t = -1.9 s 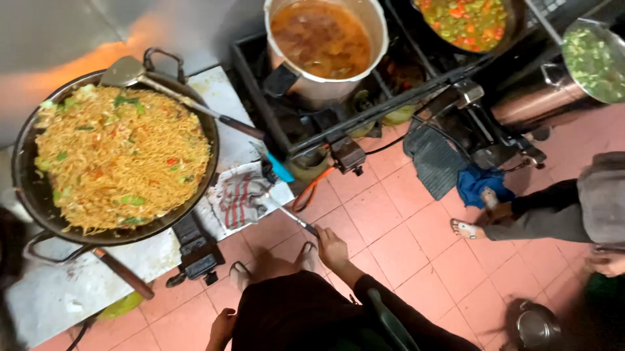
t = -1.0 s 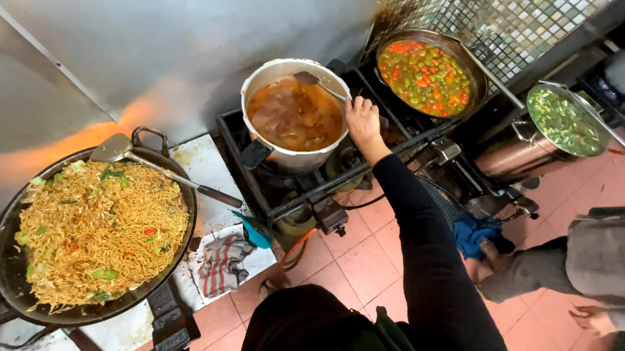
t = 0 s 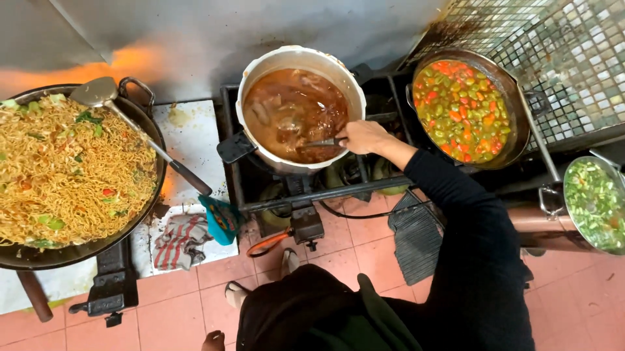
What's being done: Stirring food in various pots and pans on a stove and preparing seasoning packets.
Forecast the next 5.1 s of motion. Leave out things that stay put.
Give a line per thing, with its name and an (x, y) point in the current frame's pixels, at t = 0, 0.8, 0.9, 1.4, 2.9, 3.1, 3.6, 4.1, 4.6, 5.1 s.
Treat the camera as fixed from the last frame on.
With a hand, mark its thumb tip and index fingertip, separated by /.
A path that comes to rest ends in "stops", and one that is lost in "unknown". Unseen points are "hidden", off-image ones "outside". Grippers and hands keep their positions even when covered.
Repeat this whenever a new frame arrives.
metal spatula with brown handle: (322, 143) (335, 136) (338, 136) (348, 115) (321, 139) (324, 141) (338, 136) (353, 99) (346, 118) (328, 149)
left hand: (225, 326)/(220, 326) (216, 328)/(212, 327) (215, 326)/(211, 325) (216, 319)/(212, 317) (215, 318)/(211, 316) (212, 316)/(208, 315) (212, 316)/(207, 313) (212, 316)/(207, 314) (217, 319)/(212, 317) (219, 320)/(215, 319)
right hand: (346, 144)/(341, 139) (373, 150)/(367, 140) (376, 150)/(370, 139) (379, 128)/(372, 113) (350, 146)/(344, 140) (355, 149)/(346, 144) (375, 156)/(371, 146) (383, 120)/(378, 104) (356, 122)/(360, 121) (350, 148)/(351, 145)

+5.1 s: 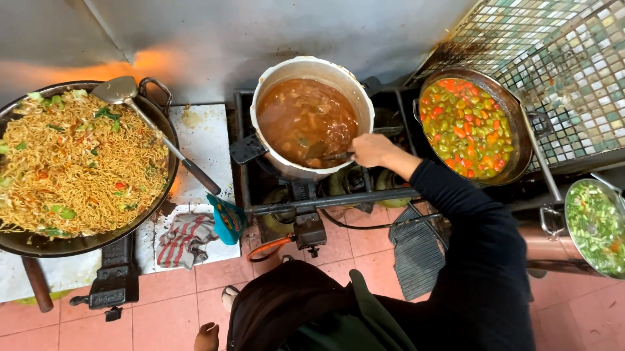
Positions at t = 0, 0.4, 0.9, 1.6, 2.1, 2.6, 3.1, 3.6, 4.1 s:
metal spatula with brown handle: (337, 156) (324, 140) (339, 133) (351, 115) (347, 156) (327, 145) (336, 138) (360, 128) (373, 117)
left hand: (219, 321)/(214, 320) (214, 319)/(209, 317) (213, 323)/(207, 322) (215, 316)/(211, 313) (219, 325)/(213, 324) (216, 318)/(212, 317) (215, 324)/(210, 322) (210, 316)/(205, 312) (206, 314)/(201, 310)
right hand: (358, 156)/(360, 154) (351, 149)/(346, 144) (372, 151)/(367, 140) (364, 120)/(370, 118) (365, 155)/(370, 155) (352, 154)/(349, 149) (366, 155)/(362, 149) (387, 154)/(384, 138) (412, 162)/(408, 145)

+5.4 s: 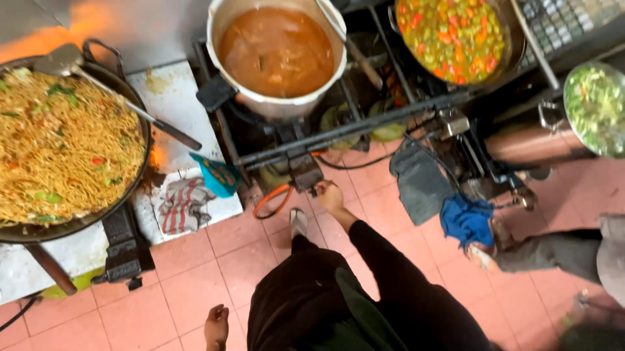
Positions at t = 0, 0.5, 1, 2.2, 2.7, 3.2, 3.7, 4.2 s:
metal wok spatula with black handle: (122, 100) (122, 100) (122, 100) (122, 100) (122, 100) (122, 100) (122, 100) (110, 77)
right hand: (320, 187)/(317, 184) (315, 198)/(318, 195) (311, 194)/(311, 195) (305, 193)/(309, 189) (312, 188)/(316, 183) (291, 225)/(294, 224) (180, 172)/(174, 162) (186, 128)/(182, 97)

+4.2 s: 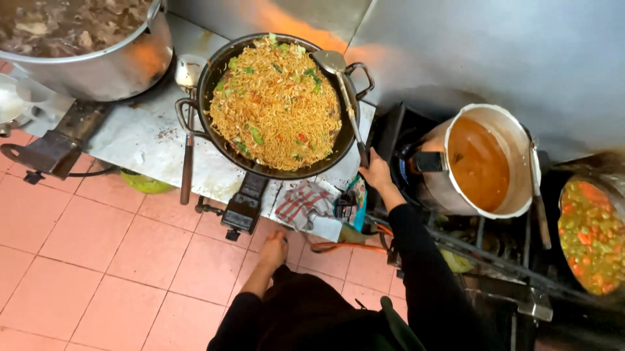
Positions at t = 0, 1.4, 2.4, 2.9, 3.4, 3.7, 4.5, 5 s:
metal wok spatula with black handle: (349, 107) (347, 135) (318, 126) (275, 91) (365, 97) (344, 100) (326, 121) (277, 122)
grey cloth with red stripes: (306, 205) (135, 178) (149, 180) (135, 154) (183, 124) (176, 118) (146, 135) (106, 158)
left hand: (286, 244)/(285, 234) (117, 182)/(127, 172) (135, 183)/(146, 174) (121, 154)/(132, 154) (193, 117)/(167, 120) (182, 104)/(163, 105) (149, 117)/(122, 130) (102, 145)/(84, 159)
right hand: (359, 169)/(372, 148) (376, 156)/(379, 161) (347, 168)/(350, 168) (344, 150)/(344, 126) (405, 115)/(408, 125) (368, 124)/(375, 124) (350, 154)/(352, 153) (336, 184)/(343, 146)

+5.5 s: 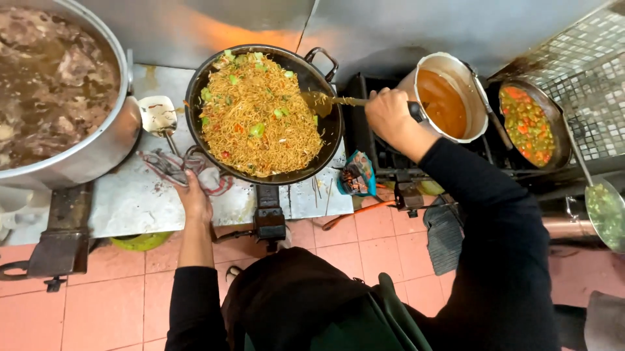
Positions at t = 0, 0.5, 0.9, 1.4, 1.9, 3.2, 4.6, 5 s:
metal wok spatula with black handle: (352, 101) (331, 147) (309, 154) (336, 138) (340, 116) (282, 46) (312, 80) (327, 85)
grey cloth with red stripes: (186, 173) (193, 170) (189, 170) (188, 185) (171, 219) (192, 168) (197, 175) (194, 179)
left hand: (185, 163)/(169, 178) (197, 164)/(186, 168) (192, 162)/(180, 167) (193, 165)/(170, 189) (174, 198)/(155, 223) (193, 168)/(183, 169) (194, 172)/(186, 175) (190, 175)/(184, 179)
right hand: (376, 101)/(378, 97) (346, 153)/(349, 155) (322, 159)/(322, 160) (359, 158)/(358, 153) (375, 135)/(369, 123) (315, 44)/(308, 33) (336, 80)/(335, 80) (365, 92)/(363, 88)

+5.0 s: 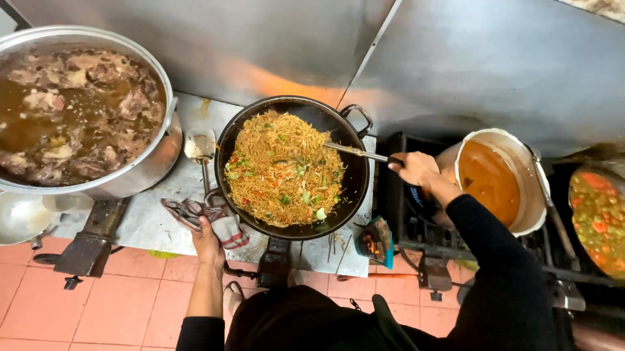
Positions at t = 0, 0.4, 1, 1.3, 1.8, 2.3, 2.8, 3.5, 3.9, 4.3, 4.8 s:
metal wok spatula with black handle: (353, 151) (344, 183) (381, 171) (361, 192) (337, 202) (350, 200) (330, 196) (343, 192) (368, 199) (325, 213) (325, 218)
grey cloth with red stripes: (205, 220) (185, 233) (215, 213) (217, 218) (217, 219) (196, 236) (159, 266) (180, 241) (206, 217) (213, 215) (206, 220)
left hand: (201, 217)/(197, 217) (181, 224)/(179, 227) (213, 210)/(209, 210) (211, 211)/(216, 212) (212, 212)/(214, 212) (198, 222)/(191, 234) (151, 254)/(175, 258) (178, 232)/(175, 235) (212, 213)/(207, 210) (216, 212)/(215, 213) (210, 217)/(204, 215)
right hand: (392, 166)/(392, 160) (383, 207)/(384, 187) (402, 179)/(404, 184) (382, 206)/(390, 205) (346, 213)/(348, 215) (374, 230)/(372, 226) (356, 231)/(364, 220) (372, 207)/(375, 198) (408, 184)/(406, 196) (333, 220)/(340, 223) (335, 232)/(334, 238)

